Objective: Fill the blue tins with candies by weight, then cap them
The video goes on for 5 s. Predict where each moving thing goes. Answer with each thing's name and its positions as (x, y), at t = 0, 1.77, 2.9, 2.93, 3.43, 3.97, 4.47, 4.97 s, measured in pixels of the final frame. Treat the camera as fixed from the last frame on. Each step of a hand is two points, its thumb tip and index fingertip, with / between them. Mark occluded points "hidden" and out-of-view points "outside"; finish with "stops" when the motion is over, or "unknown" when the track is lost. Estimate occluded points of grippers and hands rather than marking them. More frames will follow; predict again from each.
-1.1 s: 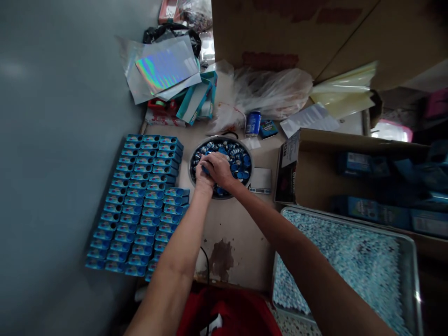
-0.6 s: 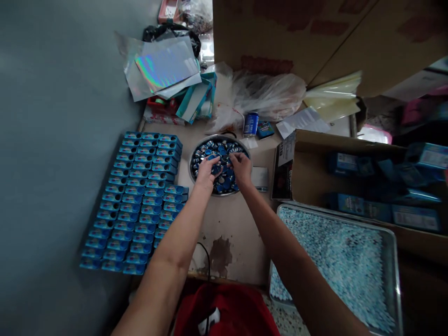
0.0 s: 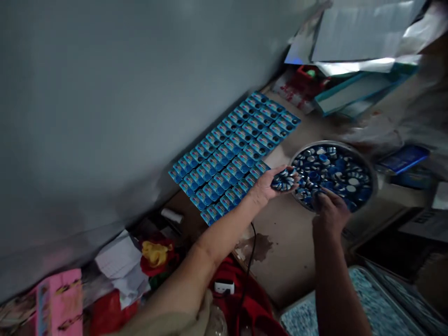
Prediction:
handful of small round blue tins: (283, 181) (201, 177) (205, 173) (204, 173) (201, 169) (205, 171) (206, 162) (206, 163)
left hand: (287, 167)/(290, 168) (199, 166)/(202, 166) (205, 158)/(204, 159) (205, 157)/(204, 159) (200, 151)/(202, 153) (206, 156)/(207, 155) (203, 148)/(207, 148) (204, 149)/(209, 149)
right hand: (321, 190)/(324, 191) (213, 156)/(211, 154) unknown

